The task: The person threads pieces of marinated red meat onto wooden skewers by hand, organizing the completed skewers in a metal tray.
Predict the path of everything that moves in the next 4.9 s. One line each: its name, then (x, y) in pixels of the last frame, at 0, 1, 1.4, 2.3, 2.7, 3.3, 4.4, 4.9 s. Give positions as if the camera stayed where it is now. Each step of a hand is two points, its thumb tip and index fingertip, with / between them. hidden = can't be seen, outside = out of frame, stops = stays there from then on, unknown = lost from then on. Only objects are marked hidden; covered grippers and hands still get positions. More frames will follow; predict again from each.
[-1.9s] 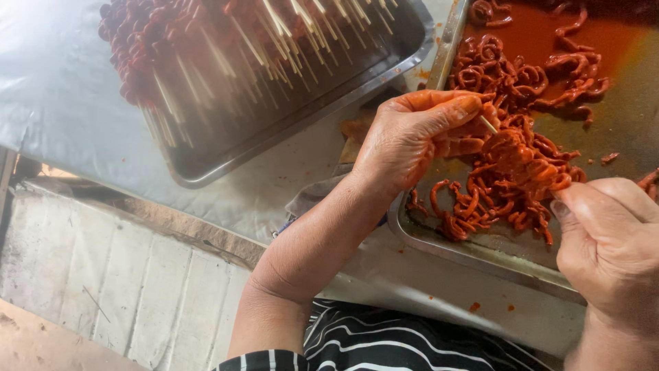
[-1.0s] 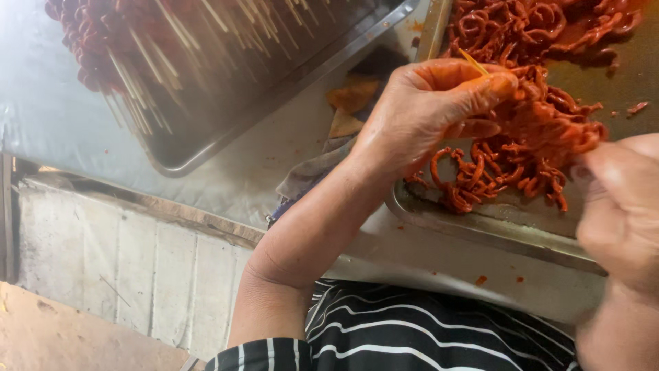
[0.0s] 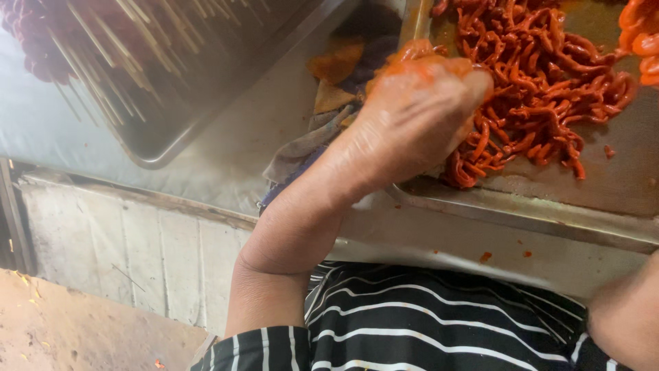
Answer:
wooden skewer threaded with red meat: (643, 36) (557, 92) (549, 92) (540, 89) (528, 91) (537, 86) (531, 93) (524, 99)
long strip of red marinated meat: hidden (444, 23) (449, 23) (471, 33) (452, 24) (465, 30) (458, 23) (467, 38)
left hand: (463, 104)/(462, 98) (407, 18)/outside (417, 23)/outside (435, 24)/(456, 3) (417, 17)/outside (436, 18)/outside (436, 16)/outside (450, 31)/(453, 6)
right hand: (609, 168)/(611, 161) (613, 158)/(618, 148) (608, 161)/(608, 154) (592, 147)/(589, 140) (583, 149)/(583, 144) (600, 139)/(610, 137) (591, 148)/(587, 144) (584, 152)/(580, 147)

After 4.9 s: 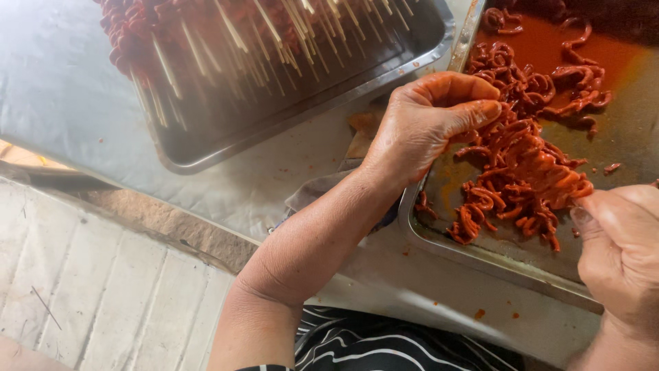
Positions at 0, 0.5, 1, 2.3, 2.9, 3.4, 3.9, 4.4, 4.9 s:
wooden skewer threaded with red meat: (537, 163) (551, 151) (545, 160) (543, 155) (541, 160) (541, 157) (539, 159) stops
long strip of red marinated meat: (500, 113) (508, 97) (504, 104) (503, 101) (495, 110) (498, 102) (493, 108) (496, 113) (503, 114)
left hand: (491, 106)/(491, 91) (479, 94)/(481, 102) (470, 87)/(477, 72) (471, 93)/(483, 68) (470, 88)/(475, 72) (479, 95)/(484, 77) (473, 94)/(474, 77) (476, 99)/(475, 83) (483, 103)/(486, 86)

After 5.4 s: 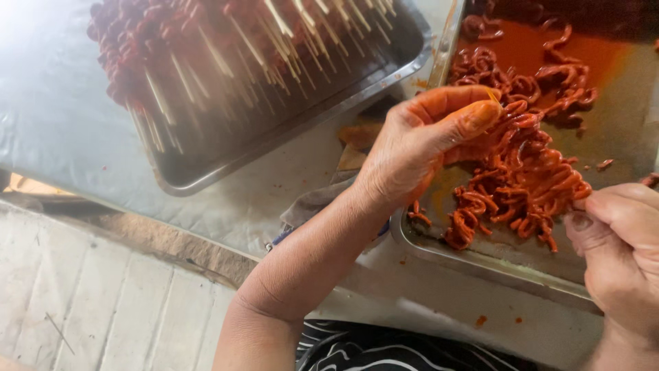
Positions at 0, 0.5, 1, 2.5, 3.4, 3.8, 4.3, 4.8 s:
wooden skewer threaded with red meat: (539, 160) (544, 142) (525, 145) (541, 153) (538, 153) (541, 148) (535, 149) (616, 119)
left hand: (483, 111)/(490, 95) (498, 145)/(514, 128) (491, 148)/(505, 133) (520, 139)/(522, 111) (525, 153)/(524, 130) (554, 178)/(556, 141) (555, 186)/(552, 167) (500, 129)/(496, 90)
right hand: (573, 210)/(579, 209) (578, 200)/(581, 196) (561, 197)/(570, 196) (596, 202)/(589, 201) (594, 201)/(590, 198) (597, 204)/(593, 198) (587, 201)/(589, 197) (634, 200)/(639, 191)

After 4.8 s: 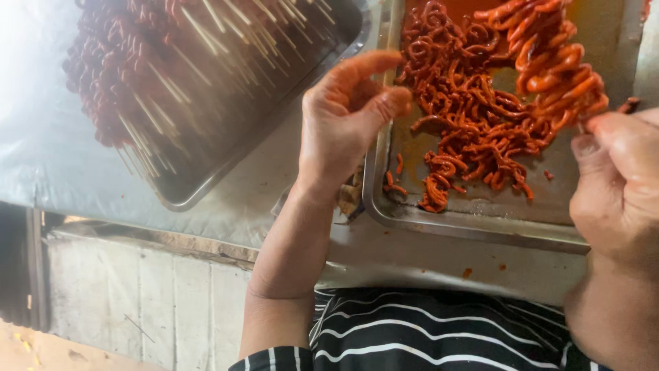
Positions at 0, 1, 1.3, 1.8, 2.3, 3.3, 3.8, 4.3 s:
wooden skewer threaded with red meat: (546, 57) (530, 84) (530, 78) (500, 83) (494, 98) (475, 113) (467, 119) (472, 106)
strip of red marinated meat: hidden (446, 132) (446, 126) (413, 75) (401, 68) (394, 56) (401, 69) (415, 55)
left hand: (407, 96)/(400, 56) (436, 136)/(452, 115) (436, 119)/(451, 102) (405, 71)/(408, 51) (375, 65)/(385, 40) (373, 61)/(393, 50) (384, 73)/(407, 66) (388, 69)/(406, 50)
right hand: (574, 140)/(580, 130) (572, 143)/(576, 134) (567, 146)/(571, 137) (552, 155)/(555, 148) (541, 162)/(544, 158) (534, 169)/(534, 164) stops

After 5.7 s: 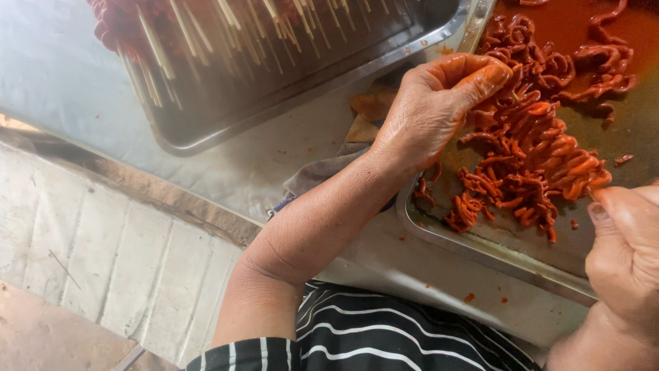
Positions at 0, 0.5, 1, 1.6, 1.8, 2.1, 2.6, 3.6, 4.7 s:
wooden skewer threaded with red meat: (551, 144) (552, 145) (556, 144) (561, 135) (556, 138) (550, 139) (566, 126) (548, 139) (552, 126)
strip of red marinated meat: (513, 80) (526, 83) (531, 88) (534, 80) (532, 82) (525, 85) (550, 72) (523, 89) (526, 71)
left hand: (493, 73)/(503, 66) (510, 89)/(518, 77) (523, 104)/(524, 86) (506, 112)/(517, 94) (507, 112)/(513, 96) (506, 112)/(514, 100) (519, 106)/(533, 93) (498, 116)/(524, 101) (497, 105)/(492, 117)
right hand: (596, 220)/(599, 210) (588, 217)/(593, 211) (580, 205)/(589, 206) (596, 199)/(604, 197) (603, 198)/(601, 196) (598, 202)/(592, 196) (589, 203)/(594, 199) (578, 204)/(584, 202) (573, 199)/(578, 199)

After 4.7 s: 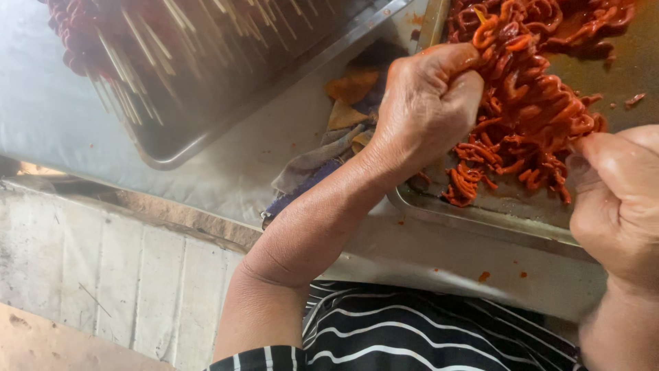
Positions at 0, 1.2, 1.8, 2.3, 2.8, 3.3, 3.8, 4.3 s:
wooden skewer threaded with red meat: (530, 88) (536, 95) (602, 72) (591, 84) (590, 83) (593, 90) (596, 93) (588, 88)
short strip of red marinated meat: hidden hidden hidden hidden hidden hidden (516, 122) (502, 94)
left hand: (465, 76)/(464, 90) (478, 63)/(481, 29) (451, 121)/(457, 122) (483, 104)/(489, 84) (481, 102)/(494, 89) (456, 152)/(466, 154) (507, 137)/(514, 114) (489, 97)/(504, 85)
right hand: (570, 162)/(575, 161) (602, 155)/(594, 150) (637, 165)/(633, 156) (631, 168)/(622, 164) (634, 171)/(622, 172) (631, 165)/(614, 167) (634, 163)/(611, 160) (630, 163)/(612, 162)

